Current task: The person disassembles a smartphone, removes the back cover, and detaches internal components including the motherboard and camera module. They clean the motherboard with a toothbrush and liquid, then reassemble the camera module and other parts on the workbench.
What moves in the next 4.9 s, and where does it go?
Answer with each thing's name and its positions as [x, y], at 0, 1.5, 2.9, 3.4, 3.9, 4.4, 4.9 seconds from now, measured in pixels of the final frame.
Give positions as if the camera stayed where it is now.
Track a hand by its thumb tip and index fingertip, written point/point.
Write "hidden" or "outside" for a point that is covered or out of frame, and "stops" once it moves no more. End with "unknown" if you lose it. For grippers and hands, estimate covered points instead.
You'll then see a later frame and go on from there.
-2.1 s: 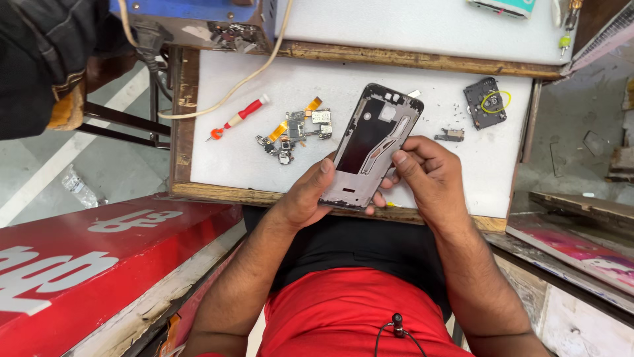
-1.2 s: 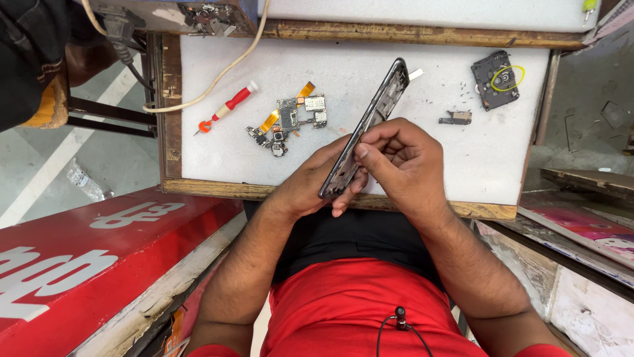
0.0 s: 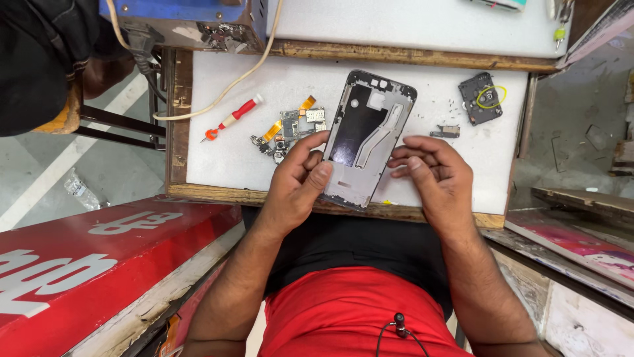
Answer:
smartphone mid-frame: [367, 139] [391, 166] [372, 186] [379, 195] [389, 199] [403, 196] [387, 197]
left hand: [328, 165]/[332, 135] [355, 200]/[367, 176] [329, 193]/[348, 173] [336, 199]/[357, 180] [350, 227]/[349, 197] [362, 232]/[368, 205] [348, 222]/[352, 190]
right hand: [413, 163]/[408, 143] [400, 160]/[395, 152] [615, 194]/[607, 192] [513, 168]/[504, 163] [427, 185]/[417, 177] [430, 180]/[420, 182] [434, 188]/[424, 187]

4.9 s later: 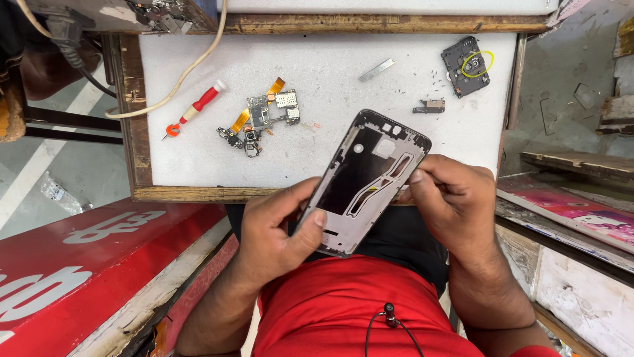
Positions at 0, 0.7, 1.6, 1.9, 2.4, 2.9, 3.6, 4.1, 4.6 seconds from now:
smartphone mid-frame: [365, 182] [367, 173] [404, 194] [392, 178] [411, 191] [412, 183] [405, 176] [352, 149] [381, 157]
left hand: [324, 213]/[327, 178] [320, 196]/[328, 166] [353, 219]/[357, 205] [346, 208]/[351, 194] [358, 212]/[368, 202] [367, 218]/[375, 199] [360, 211]/[356, 192] [324, 185]/[319, 157] [343, 191]/[344, 161]
right hand: [415, 169]/[404, 168] outside/[632, 124] [428, 164]/[404, 162] [414, 166]/[397, 162] [419, 161]/[408, 162] [427, 171]/[412, 164] [431, 149]/[419, 146] outside [413, 152]/[400, 145]

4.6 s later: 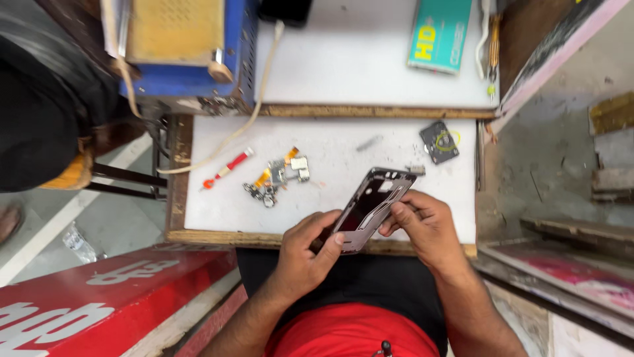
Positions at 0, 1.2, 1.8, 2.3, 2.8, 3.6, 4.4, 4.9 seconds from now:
smartphone mid-frame: [371, 209] [342, 159] hidden hidden hidden hidden hidden hidden
phone motherboard: [290, 172] [290, 172] [290, 172] [290, 172] [308, 172] [379, 198] [379, 196] [386, 199]
left hand: [340, 235]/[341, 211] [327, 194]/[324, 161] unknown
right hand: [398, 206]/[388, 200] [391, 198]/[386, 193] [391, 197]/[384, 192] [391, 200]/[383, 196] [380, 204]/[375, 191] [394, 176]/[372, 167] [408, 167]/[364, 164] [417, 173]/[374, 168]

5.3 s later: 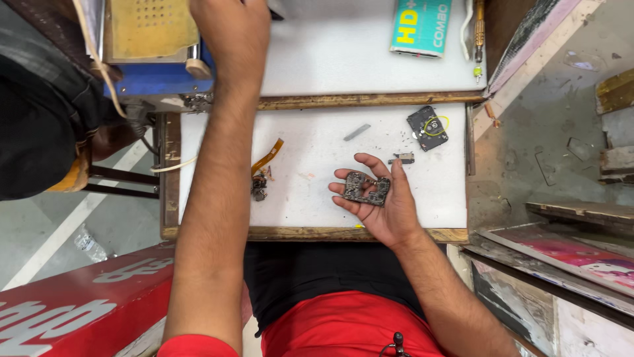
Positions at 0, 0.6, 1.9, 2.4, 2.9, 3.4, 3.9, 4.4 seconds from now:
white toothbrush: [466, 26] [466, 26] [466, 26] [466, 26] outside [271, 122] [235, 80] [236, 25]
right hand: [400, 159]/[358, 158] [397, 160]/[358, 163] [381, 170]/[349, 177] [387, 165]/[352, 172] [387, 163]/[355, 165] stops

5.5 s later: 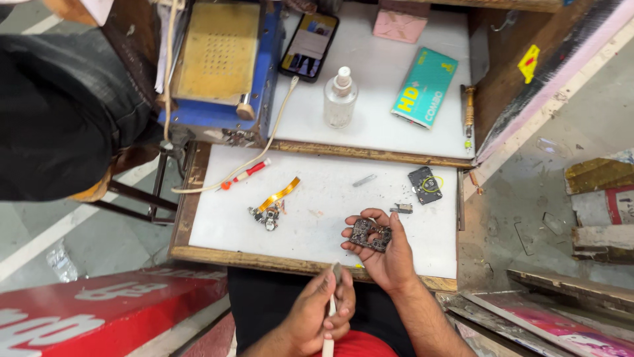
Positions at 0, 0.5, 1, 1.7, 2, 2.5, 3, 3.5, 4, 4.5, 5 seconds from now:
phone motherboard: [371, 235] [371, 233] [372, 232] [373, 230] [373, 232] [375, 230] [371, 237] [376, 244] [373, 241] [374, 250] [373, 243]
white toothbrush: [332, 309] [211, 114] [259, 40] [261, 46] [326, 56] [296, 312] [332, 264] [358, 250] [345, 253] [345, 250] [335, 264]
left hand: [330, 269]/[348, 281] [320, 76]/[326, 63] [349, 68]/[354, 68] [355, 67]/[358, 71] [329, 62]/[331, 58] [293, 274]/[309, 286] [333, 289]/[332, 252] [340, 282]/[355, 247] [334, 276]/[357, 246] stops
right hand: [395, 213]/[365, 216] [395, 209]/[365, 212] [397, 209]/[367, 213] [397, 208]/[368, 211] [398, 208]/[368, 210] [396, 212]/[379, 214] [391, 221]/[377, 214] [395, 222]/[380, 212] [398, 218]/[378, 208] stops

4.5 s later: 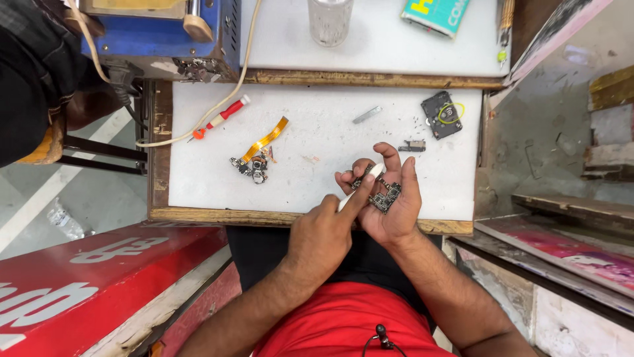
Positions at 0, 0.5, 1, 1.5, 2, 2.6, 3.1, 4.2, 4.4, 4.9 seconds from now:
phone motherboard: [379, 193] [377, 185] [379, 187] [377, 187] [376, 186] [385, 182] [381, 182] [372, 182] stops
white toothbrush: [349, 198] [339, 214] [347, 196] [331, 213] [340, 192] [349, 217] [352, 224] [361, 215] [358, 228] [356, 218]
left hand: [336, 227]/[363, 189] [336, 224]/[362, 187] [335, 226]/[362, 184] [329, 226]/[354, 184] [332, 224]/[355, 180] [347, 240]/[369, 204] [347, 239]/[366, 204] [362, 239]/[380, 198] [358, 240]/[380, 199] [350, 226]/[373, 187]
right hand: [414, 159]/[380, 149] [418, 154]/[379, 145] [416, 153]/[379, 146] [413, 151]/[374, 144] [409, 152]/[372, 146] [428, 153]/[392, 153] [430, 156]/[390, 155] [430, 155]/[375, 155] stops

